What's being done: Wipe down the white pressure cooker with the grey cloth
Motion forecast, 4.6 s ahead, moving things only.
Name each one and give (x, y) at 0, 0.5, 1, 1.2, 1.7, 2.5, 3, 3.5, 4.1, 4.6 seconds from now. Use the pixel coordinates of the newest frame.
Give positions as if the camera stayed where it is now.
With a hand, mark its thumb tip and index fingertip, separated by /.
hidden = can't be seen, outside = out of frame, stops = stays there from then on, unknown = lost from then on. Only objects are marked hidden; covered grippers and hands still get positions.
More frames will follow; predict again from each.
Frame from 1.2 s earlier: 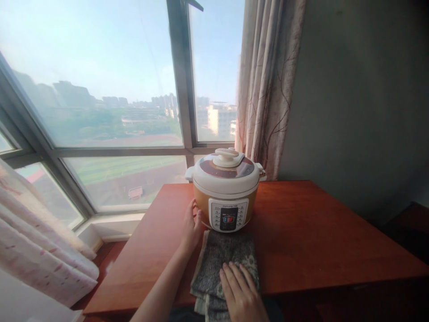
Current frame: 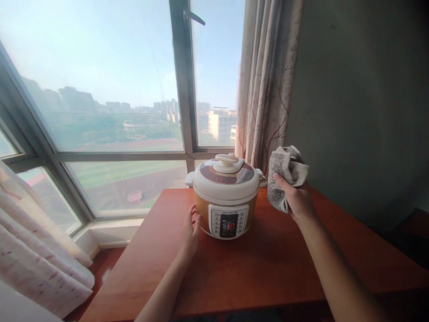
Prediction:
grey patterned cloth: (285, 176) (250, 172) (245, 171) (245, 165) (242, 160) (246, 177) (245, 162) (241, 160) (246, 175) hidden
left hand: (198, 215)/(196, 205) (188, 176)/(189, 168) (197, 167)/(201, 166) (196, 167)/(201, 165) (196, 167)/(200, 166) (195, 168)/(200, 166) (196, 167)/(200, 166) (198, 166)/(202, 166) (195, 168)/(200, 166) (195, 168)/(199, 167)
right hand: (275, 174)/(279, 166) (249, 184)/(243, 180) (242, 181)/(239, 173) (246, 170)/(243, 169) (245, 166)/(244, 165) (246, 192)/(235, 177) (243, 164)/(240, 163) (247, 160)/(245, 161) (247, 192)/(233, 178) unknown

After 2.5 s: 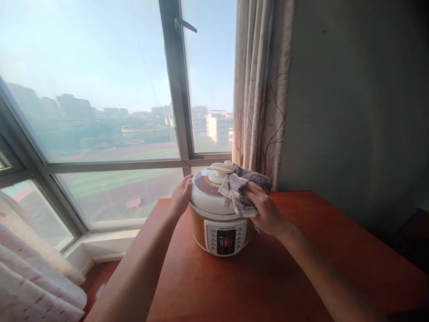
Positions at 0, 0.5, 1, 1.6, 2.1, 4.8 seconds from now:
grey patterned cloth: (243, 189) (242, 170) (238, 168) (243, 186) hidden (251, 176)
right hand: (244, 206)/(232, 189) (240, 173)/(236, 172) (244, 169)/(242, 169) (245, 205)/(230, 189) unknown

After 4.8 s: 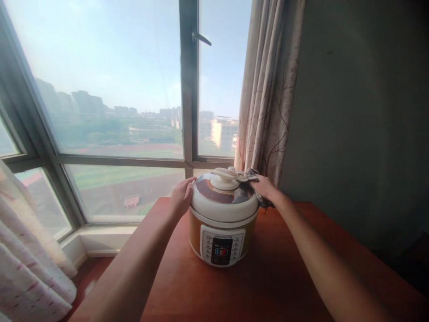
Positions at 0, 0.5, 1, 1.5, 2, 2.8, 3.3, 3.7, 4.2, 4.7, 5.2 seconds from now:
grey patterned cloth: (252, 182) (240, 205) (220, 200) (206, 203) (221, 210) (208, 201) (239, 223) (245, 185) (233, 165) (236, 168) (238, 172)
right hand: (247, 180)/(245, 180) (236, 229)/(229, 205) (193, 212)/(189, 196) (193, 223)/(186, 200) (225, 222)/(208, 208) (188, 211)/(185, 202) (241, 247)/(230, 230) (249, 189)/(244, 178) (230, 162)/(231, 162) unknown

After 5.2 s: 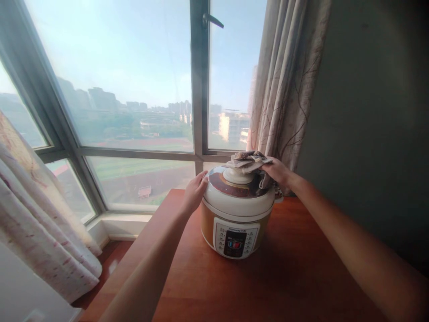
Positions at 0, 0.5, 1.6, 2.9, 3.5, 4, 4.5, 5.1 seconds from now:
grey patterned cloth: (252, 165) (239, 158) (254, 163) (254, 165) (253, 160) (203, 170) (232, 159) (267, 171)
right hand: (253, 164)/(250, 165) (232, 155)/(233, 157) (253, 158)/(249, 161) (254, 169)/(252, 166) (245, 162)/(245, 166) (208, 171)/(209, 171) (228, 161)/(230, 160) (266, 171)/(263, 168)

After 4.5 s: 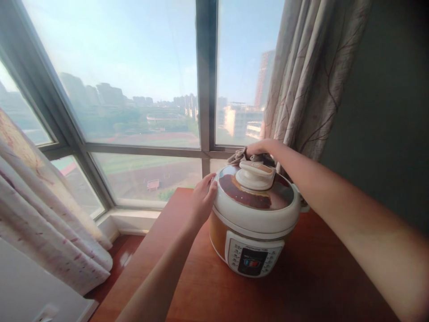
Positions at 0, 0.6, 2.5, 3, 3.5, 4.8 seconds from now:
grey patterned cloth: (244, 157) (289, 172) (235, 218) (274, 205) (280, 167) (289, 163)
right hand: (240, 159)/(241, 158) (289, 174)/(283, 168) (236, 259)/(220, 222) (293, 226)/(282, 202) (280, 169)/(276, 170) (289, 157)/(281, 158)

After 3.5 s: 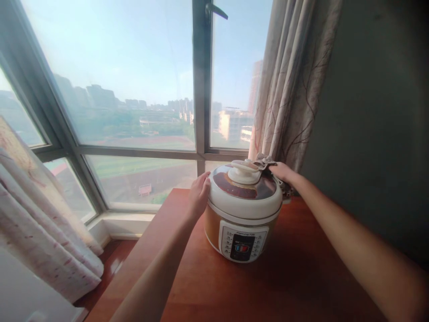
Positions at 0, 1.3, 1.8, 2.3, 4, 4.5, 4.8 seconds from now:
grey patterned cloth: (267, 166) (273, 161) (263, 160) (250, 158) hidden (223, 180) (218, 169)
left hand: (208, 178)/(212, 174) (210, 178)/(213, 175) (234, 169)/(240, 169) (227, 169)/(228, 161) unknown
right hand: (268, 168)/(264, 169) (272, 156)/(267, 158) unknown

